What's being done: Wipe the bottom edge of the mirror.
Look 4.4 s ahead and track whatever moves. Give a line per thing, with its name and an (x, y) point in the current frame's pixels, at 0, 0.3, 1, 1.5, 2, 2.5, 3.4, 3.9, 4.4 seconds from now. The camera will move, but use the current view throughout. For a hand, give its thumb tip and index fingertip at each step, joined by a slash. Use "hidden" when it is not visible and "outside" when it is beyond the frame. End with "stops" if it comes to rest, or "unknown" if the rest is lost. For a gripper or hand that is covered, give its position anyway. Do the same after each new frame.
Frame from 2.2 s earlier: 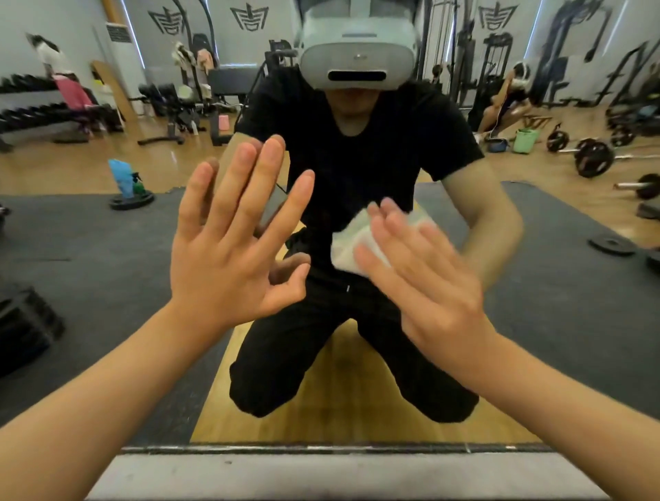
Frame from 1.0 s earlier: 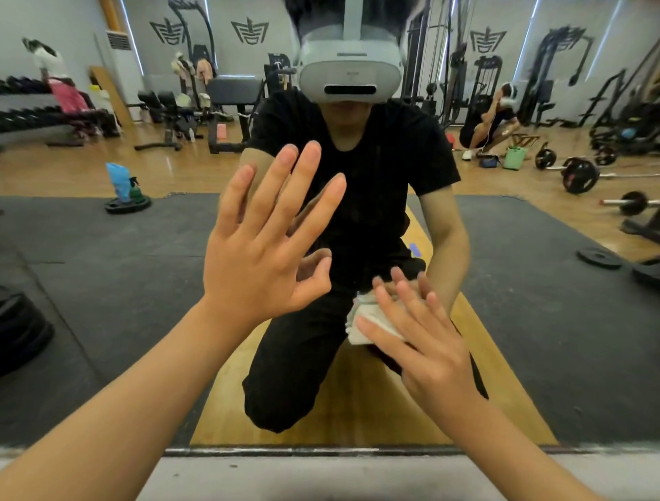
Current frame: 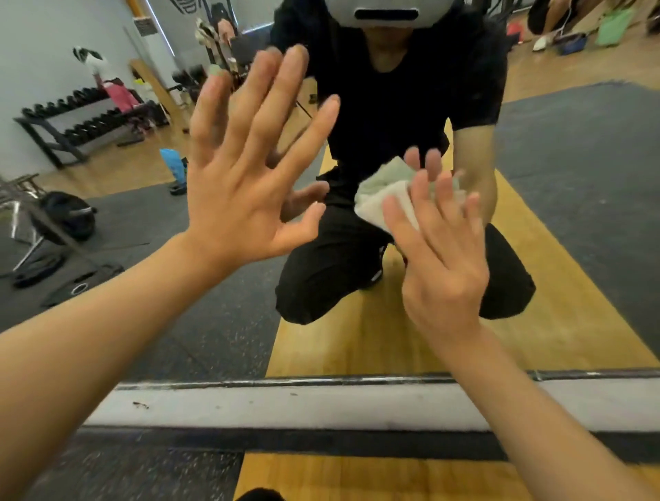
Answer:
folded white wipe: (388, 207) (381, 356) (398, 370) (405, 215) (574, 84) (425, 121) (552, 144) (614, 185) (497, 223)
left hand: (320, 174)/(312, 77) (330, 282)/(360, 224) (336, 286)/(361, 232) (330, 285)/(367, 230) (360, 219)/(378, 113) (363, 224)/(370, 105) (361, 236)/(384, 133) (362, 237)/(393, 147) (358, 235)/(391, 145)
right hand: (416, 223)/(401, 192) (404, 358)/(380, 343) (421, 365)/(388, 357) (426, 227)/(410, 199) (562, 109)/(586, 75) (459, 118)/(453, 91) (592, 144)/(584, 118) (624, 191)/(633, 161) (519, 231)/(517, 211)

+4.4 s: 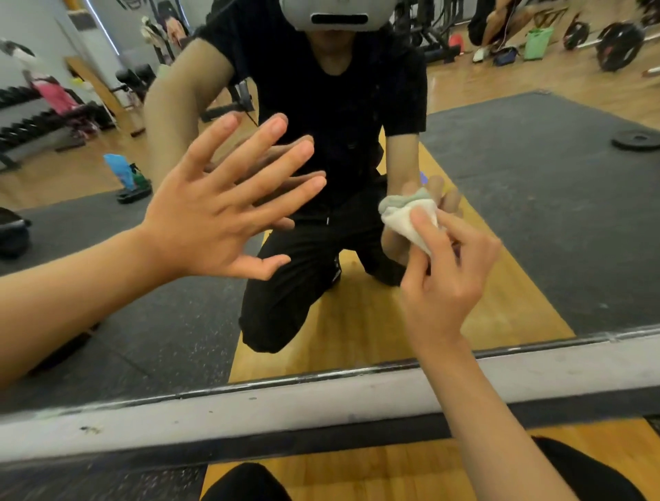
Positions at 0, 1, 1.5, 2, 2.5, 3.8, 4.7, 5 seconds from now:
folded white wipe: (410, 222) (360, 269) (380, 259) (323, 294) (424, 170) (381, 261) (407, 295) (372, 321)
left hand: (291, 238)/(310, 156) (308, 258)/(331, 188) (307, 258)/(329, 189) (308, 257)/(330, 190) (309, 255)/(331, 191) (307, 261)/(329, 195) (316, 297)/(348, 254) (318, 303)/(348, 254)
right hand: (428, 228)/(425, 211) (367, 276)/(375, 259) (388, 261)/(389, 250) (331, 294)/(331, 281) (437, 179)/(433, 154) (386, 265)/(394, 246) (431, 293)/(427, 282) (373, 320)/(385, 317)

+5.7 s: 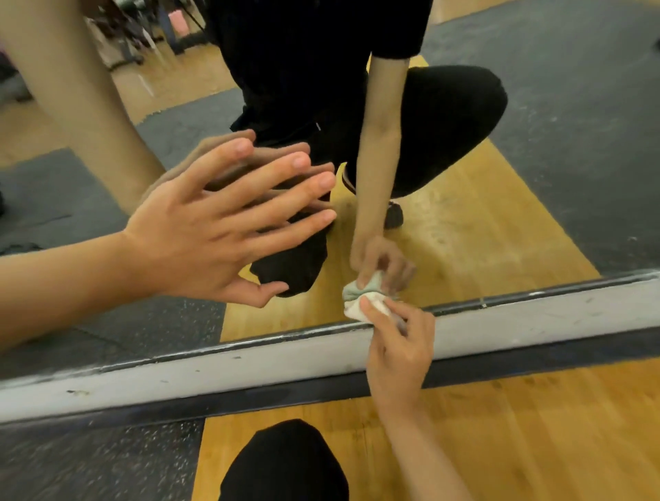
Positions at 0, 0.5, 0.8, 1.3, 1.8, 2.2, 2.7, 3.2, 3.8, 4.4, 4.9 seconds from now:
folded white wipe: (369, 308) (389, 307) (465, 285) (452, 186) (512, 138) (656, 26) outside outside outside hidden hidden
left hand: (288, 260)/(321, 181) (286, 265)/(323, 188) (287, 261)/(321, 186) (292, 254)/(313, 169) (292, 255)/(316, 172) (287, 241)/(303, 155) (280, 228)/(296, 144) (309, 222)/(339, 138) (468, 31)/outside unknown
right hand: (373, 308)/(369, 293) (387, 316)/(391, 307) (451, 299)/(459, 287) (440, 203)/(460, 177) (488, 159)/(521, 122) (631, 41)/outside outside outside outside unknown

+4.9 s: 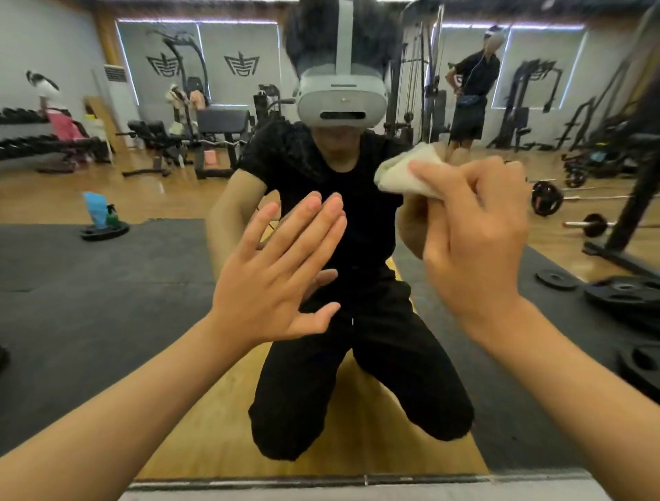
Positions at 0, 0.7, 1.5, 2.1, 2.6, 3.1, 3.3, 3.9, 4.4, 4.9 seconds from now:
folded white wipe: (410, 174) (369, 280) (383, 211) (401, 196) (436, 185) (501, 169) (442, 253) (345, 264) (356, 279) (349, 346)
left hand: (338, 284)/(335, 207) (338, 287)/(333, 205) (336, 288)/(332, 205) (334, 285)/(328, 203) (333, 284)/(328, 203) (334, 282)/(327, 203) (330, 277)/(321, 200) (322, 267)/(283, 185) (328, 291)/(319, 213) (287, 369)/(312, 313)
right hand: (453, 185)/(426, 168) (400, 292)/(384, 278) (419, 227)/(396, 204) (437, 209)/(421, 189) (475, 190)/(455, 174) (521, 193)/(517, 170) (462, 271)/(453, 244) (373, 253)/(354, 239) (386, 278)/(370, 263) (373, 333)/(352, 327)

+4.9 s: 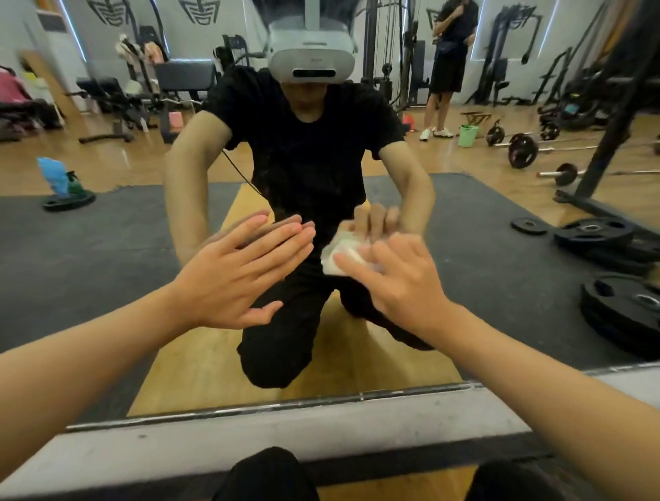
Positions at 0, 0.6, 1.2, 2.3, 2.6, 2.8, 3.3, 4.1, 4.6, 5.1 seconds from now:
folded white wipe: (345, 259) (324, 342) (326, 343) (365, 328) (381, 232) (370, 278) (417, 250) (420, 58) (574, 87) (608, 95)
left hand: (285, 289)/(308, 230) (271, 306)/(302, 261) (276, 302)/(301, 256) (272, 309)/(297, 258) (276, 308)/(306, 259) (280, 301)/(313, 252) (342, 252)/(363, 191) stops
right hand: (369, 245)/(347, 241) (332, 344)/(322, 332) (333, 344)/(328, 333) (379, 319)/(368, 312) (406, 236)/(389, 228) (393, 278)/(380, 270) (438, 251)/(426, 234) (443, 72)/(436, 45) (572, 101)/(586, 79) (598, 111)/(623, 78)

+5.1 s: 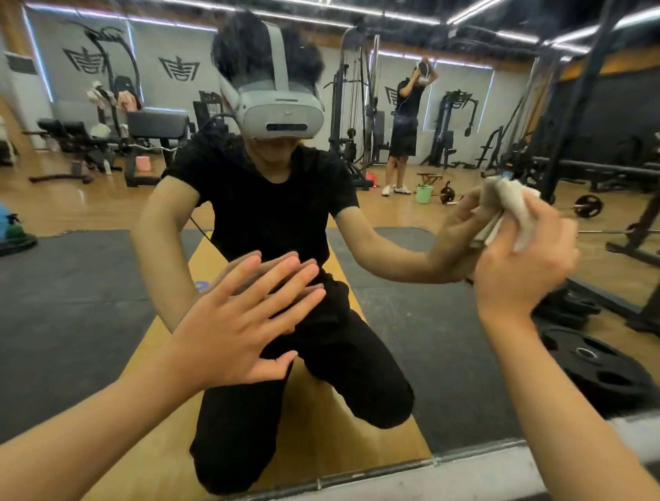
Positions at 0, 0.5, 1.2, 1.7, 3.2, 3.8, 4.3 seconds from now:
folded white wipe: (517, 205) (492, 278) (461, 324) (397, 393) (423, 453) (412, 456) (464, 447)
left hand: (295, 337)/(313, 274) (291, 338)/(311, 275) (307, 372)/(342, 317) (306, 426)/(348, 391) (304, 434)/(345, 384) (343, 450)/(368, 407) (346, 418)/(386, 389)
right hand: (511, 216)/(526, 193) (496, 299)/(505, 277) (454, 338)/(463, 319) (405, 396)/(410, 383) (418, 456)/(428, 450) (410, 462)/(417, 452) (462, 449)/(468, 443)

